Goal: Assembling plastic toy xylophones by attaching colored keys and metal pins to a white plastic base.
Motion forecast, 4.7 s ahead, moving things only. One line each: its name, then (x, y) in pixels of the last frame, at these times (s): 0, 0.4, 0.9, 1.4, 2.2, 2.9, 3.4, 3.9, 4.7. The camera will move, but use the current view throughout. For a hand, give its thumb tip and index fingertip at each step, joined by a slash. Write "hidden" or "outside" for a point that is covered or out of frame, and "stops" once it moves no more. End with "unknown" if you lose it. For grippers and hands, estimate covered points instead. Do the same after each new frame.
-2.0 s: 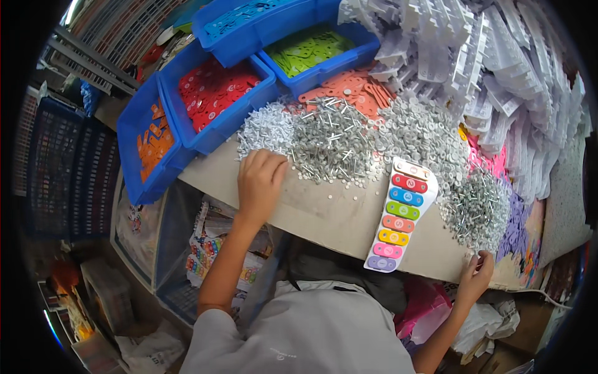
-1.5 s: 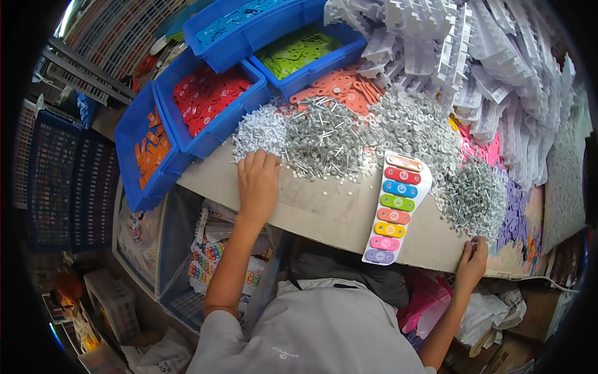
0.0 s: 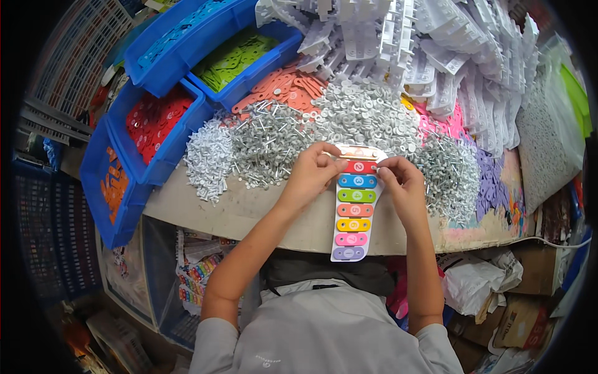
small white pin: hidden hidden hidden hidden hidden (271, 195) (315, 197) (345, 178) hidden
left hand: (344, 163)/(339, 157) (352, 160)/(337, 160) (358, 161)/(344, 161) (349, 164)/(338, 157) (239, 170)/(233, 177) (266, 204)/(262, 200) (314, 202)/(315, 192) (340, 178)/(345, 177) (353, 181)/(336, 172)
right hand: (382, 170)/(381, 169) (380, 164)/(390, 158) (373, 166)/(385, 162) (379, 165)/(389, 159) (451, 217)/(455, 216) (448, 218)/(450, 211) (385, 183)/(387, 180) (378, 182)/(381, 182) (376, 178)/(382, 179)

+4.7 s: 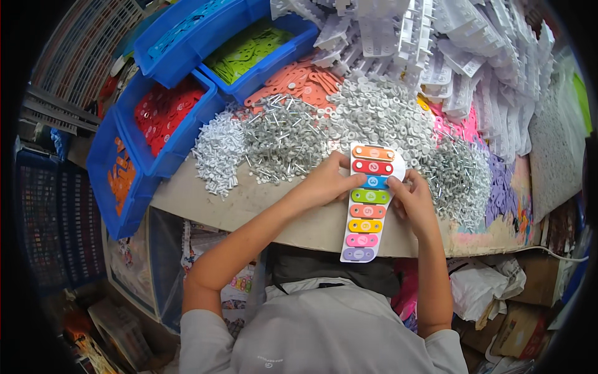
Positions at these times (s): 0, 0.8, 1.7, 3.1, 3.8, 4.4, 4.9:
small white pin: hidden hidden hidden (340, 198) hidden hidden (358, 195)
small white pin: hidden hidden hidden (405, 206) hidden hidden (385, 198)
left hand: (366, 180)/(348, 170) (369, 179)/(354, 160) (317, 170)/(307, 159) (334, 198)/(336, 196) (359, 195)/(346, 179) (358, 193)/(355, 180) (292, 199)/(290, 193)
right hand: (389, 178)/(395, 179) (388, 180)/(390, 173) (426, 189)/(428, 186) (403, 203)/(403, 204) (385, 195)/(391, 202) (379, 189)/(380, 195) (462, 223)/(465, 221)

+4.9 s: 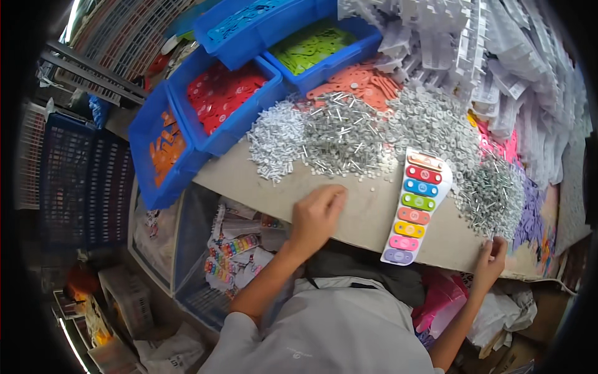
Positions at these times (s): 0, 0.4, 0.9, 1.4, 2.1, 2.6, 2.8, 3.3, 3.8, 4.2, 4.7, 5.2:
small white pin: hidden hidden hidden (382, 220) (402, 210) stops
small white pin: hidden hidden (487, 232) (427, 216) stops
small white pin: hidden hidden hidden hidden hidden hidden hidden hidden hidden (324, 196) (387, 224) (389, 224)
left hand: (340, 194)/(338, 187) (290, 164)/(285, 163) (284, 162)/(283, 160) (373, 216)/(375, 209) (396, 213)/(396, 212) (410, 212)/(392, 191) (415, 216)/(410, 192) (390, 208)/(384, 186) (286, 177)/(285, 172) (320, 197)/(322, 194) (381, 223)/(384, 222) (383, 222)/(387, 221)
right hand: (490, 241)/(493, 239) (488, 236)/(489, 239) (483, 234)/(482, 235) (429, 219)/(428, 221) (421, 217)/(421, 224) (422, 217)/(419, 230) (420, 216)/(417, 228) (430, 213)/(424, 223) (461, 224)/(459, 226) (484, 238)/(487, 238) (466, 229)/(470, 223) (443, 220)/(445, 216)

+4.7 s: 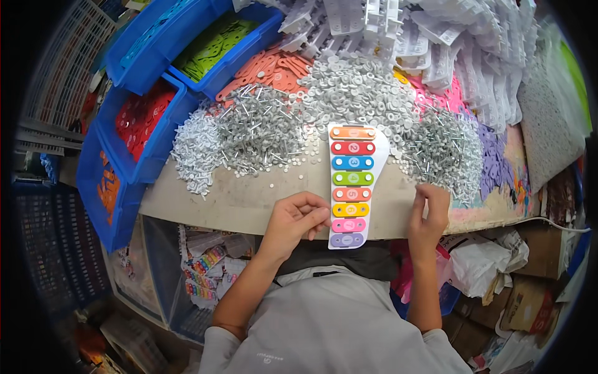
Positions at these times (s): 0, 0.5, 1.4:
left hand: (323, 211)/(326, 209) (325, 209)/(330, 207) (342, 210)/(331, 191)
right hand: (424, 195)/(426, 188) (395, 190)/(396, 186) (374, 209)/(372, 212)

